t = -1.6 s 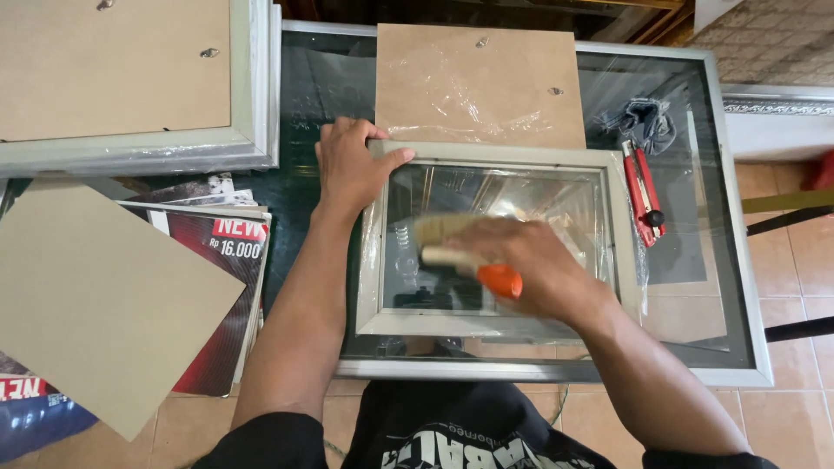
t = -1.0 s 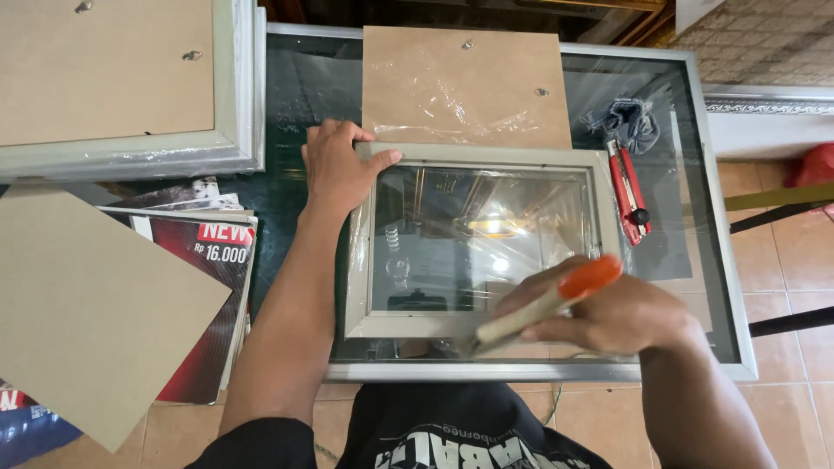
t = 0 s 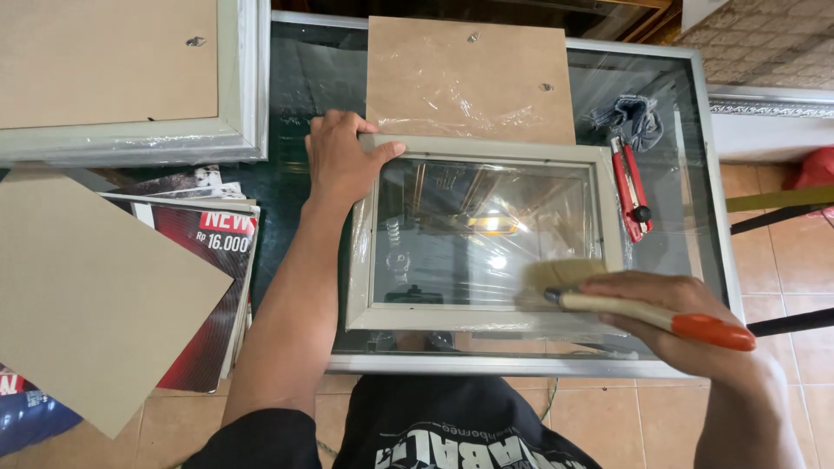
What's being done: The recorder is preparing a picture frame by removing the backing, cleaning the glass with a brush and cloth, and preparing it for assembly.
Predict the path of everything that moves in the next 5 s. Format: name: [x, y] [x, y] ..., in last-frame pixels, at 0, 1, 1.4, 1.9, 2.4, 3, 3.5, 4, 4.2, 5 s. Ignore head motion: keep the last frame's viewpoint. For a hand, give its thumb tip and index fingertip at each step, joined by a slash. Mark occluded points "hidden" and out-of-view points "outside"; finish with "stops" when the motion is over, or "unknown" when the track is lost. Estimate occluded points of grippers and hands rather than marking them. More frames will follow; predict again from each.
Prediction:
wide paintbrush with orange-tipped handle: [619, 305] [671, 268] [446, 219] [599, 186] [627, 173] [558, 195] [563, 195] [578, 106] [593, 138] [609, 321]
left hand: [400, 150]/[372, 133] [402, 151]/[373, 132] [385, 135]/[376, 134] [376, 135]/[373, 137] [370, 132]/[372, 136] [429, 155]/[413, 140] [566, 240]/[550, 203] [582, 119]/[567, 99] [590, 132]/[592, 130] [600, 325]/[623, 314]
right hand: [602, 321]/[586, 287] [643, 278]/[639, 235] [433, 225]/[437, 183] [569, 188]/[573, 149] [614, 175]/[613, 144] [561, 191]/[556, 166] [594, 174]/[586, 165] [611, 168]/[609, 142] [614, 169]/[612, 147] [610, 171]/[615, 141]

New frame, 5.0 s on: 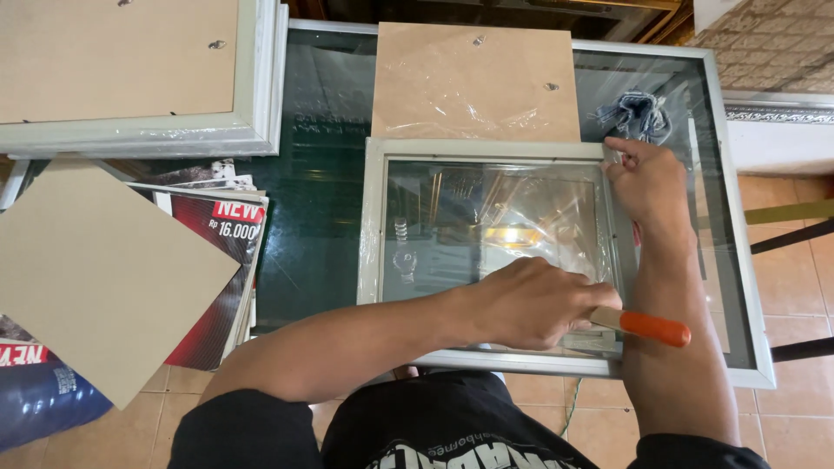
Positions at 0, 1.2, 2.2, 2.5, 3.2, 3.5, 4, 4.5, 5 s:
wide paintbrush with orange-tipped handle: [593, 314] [549, 187] [429, 247] [389, 229] [418, 149] [555, 141] [378, 128] [555, 194] [386, 158]
left hand: [584, 318]/[607, 306] [523, 209]/[536, 190] [421, 247]/[438, 234] [405, 270]/[419, 240] [433, 159]/[433, 129] [572, 143]/[570, 123] [387, 149]/[388, 119] [575, 195]/[573, 177] [392, 174]/[400, 157]
right hand: [606, 170]/[611, 140] [609, 167]/[612, 146] [611, 162]/[614, 145] [615, 157]/[624, 141] [595, 195]/[617, 182] [600, 191]/[616, 183] [598, 194]/[618, 187] [606, 183]/[619, 187] [605, 184]/[618, 188]

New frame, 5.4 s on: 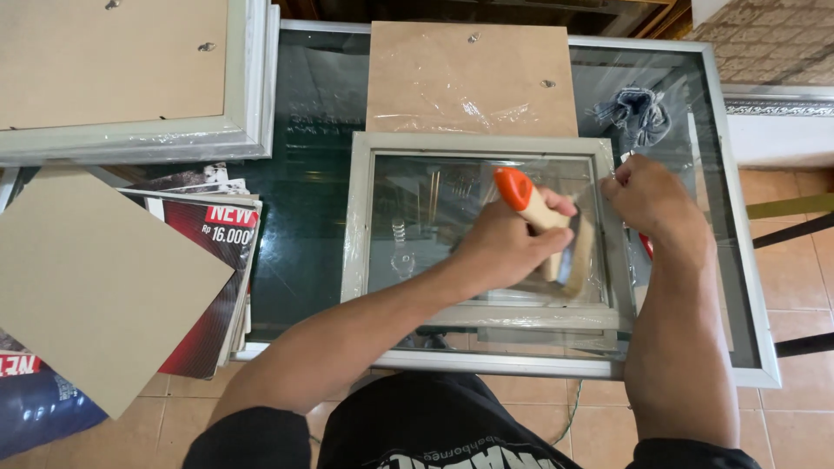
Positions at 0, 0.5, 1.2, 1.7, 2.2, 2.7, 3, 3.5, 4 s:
wide paintbrush with orange-tipped handle: [547, 228] [383, 233] [572, 179] [408, 173] [470, 208] [553, 154] [640, 149] [493, 165] [478, 197]
left hand: [567, 241]/[568, 220] [389, 246]/[401, 232] [362, 129]/[361, 124] [371, 130]/[364, 130] [373, 129]/[366, 132] [379, 133]/[372, 133] stops
right hand: [606, 183]/[622, 183] [606, 183]/[624, 182] [541, 196]/[551, 175] [428, 177]/[406, 165] [462, 228]/[434, 182] [539, 152]/[531, 128] [625, 150]/[622, 121] [470, 176]/[472, 134] [449, 211]/[447, 164]

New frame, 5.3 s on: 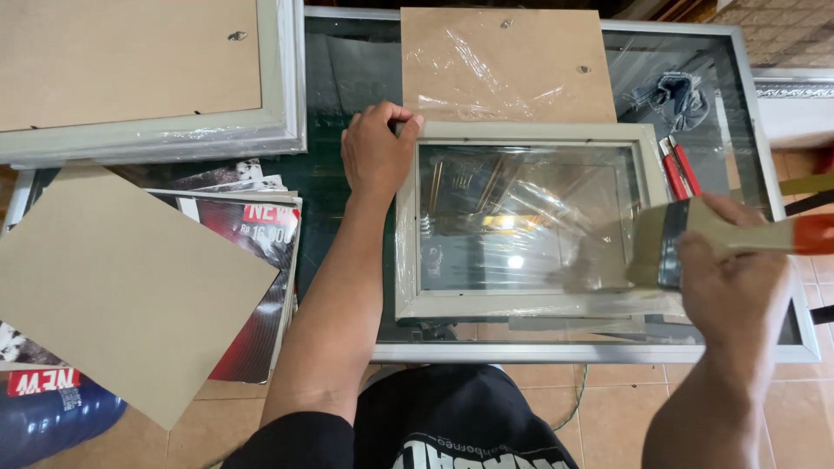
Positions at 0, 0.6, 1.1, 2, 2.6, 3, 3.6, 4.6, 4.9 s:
wide paintbrush with orange-tipped handle: [717, 241] [687, 214] [472, 189] [599, 191] [691, 161] [733, 308] [471, 233] [658, 182] [615, 146]
left hand: [419, 121]/[407, 121] [421, 118]/[406, 120] [420, 116]/[408, 119] [433, 128]/[415, 123] stops
right hand: [687, 237]/[698, 206] [662, 209]/[672, 177] [463, 206]/[452, 176] [581, 215]/[561, 193] [669, 175]/[655, 152] [710, 336]/[685, 302] [446, 231]/[442, 198] [635, 178]/[628, 157] [600, 145]/[619, 175]

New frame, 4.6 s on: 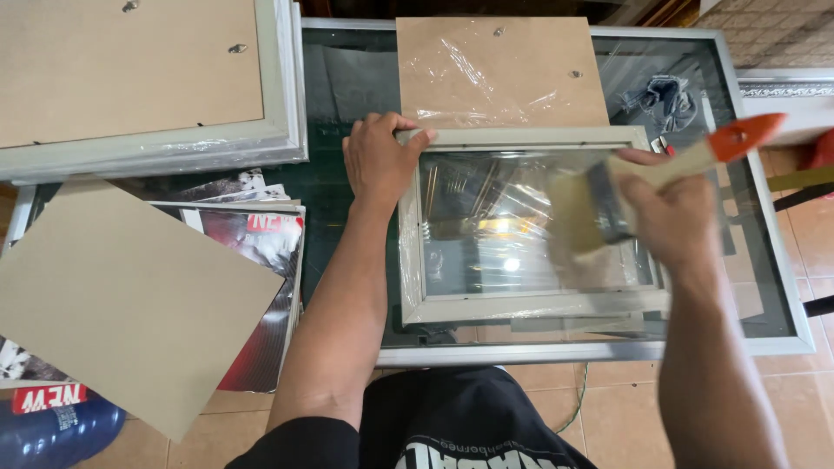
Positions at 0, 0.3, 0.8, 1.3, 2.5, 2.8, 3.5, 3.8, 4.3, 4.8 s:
wide paintbrush with orange-tipped handle: [649, 182] [605, 150] [688, 147] [457, 132] [700, 145] [667, 125] [477, 151] [535, 265] [521, 238] [673, 191]
left hand: [432, 135]/[410, 130] [431, 136]/[410, 132] [431, 134]/[412, 130] [406, 122]/[404, 112] [401, 123]/[400, 115] [426, 130]/[402, 123] [420, 130]/[404, 126] [422, 128]/[405, 128] [419, 129]/[403, 128] [413, 130]/[404, 127]
right hand: [626, 179]/[619, 159] [591, 148]/[611, 176] [674, 138]/[673, 121] [443, 130]/[447, 105] [684, 158]/[689, 137] [647, 135]/[652, 113] [461, 153]/[463, 129] [515, 262]/[510, 236] [502, 235]/[497, 201] [663, 177]/[652, 167]

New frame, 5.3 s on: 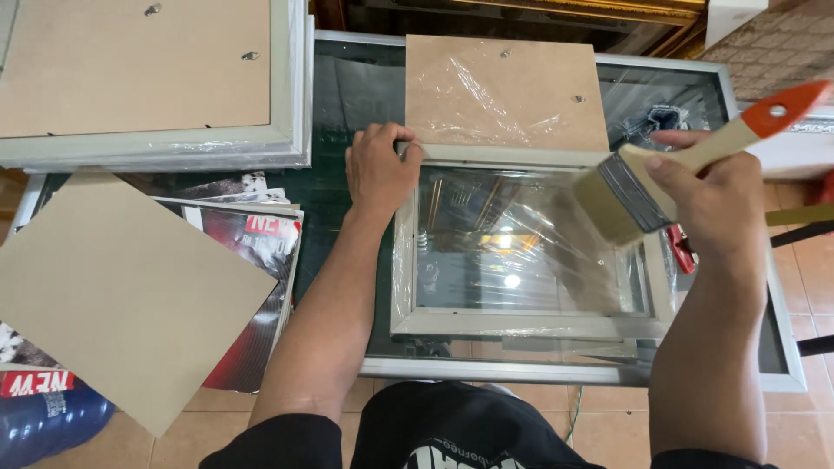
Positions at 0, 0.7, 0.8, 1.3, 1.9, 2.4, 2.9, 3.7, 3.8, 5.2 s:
wide paintbrush with orange-tipped handle: [675, 173] [569, 189] [522, 223] [542, 199] [527, 207] [504, 213] [531, 251] [640, 155] [540, 164] [667, 199]
right hand: [647, 168]/[644, 149] [551, 194]/[556, 166] [514, 235]/[513, 208] [530, 212]/[533, 187] [524, 212]/[524, 182] [488, 228]/[480, 205] [513, 268]/[496, 228] [618, 149]/[614, 129] [527, 159]/[518, 139] [649, 210]/[656, 176]

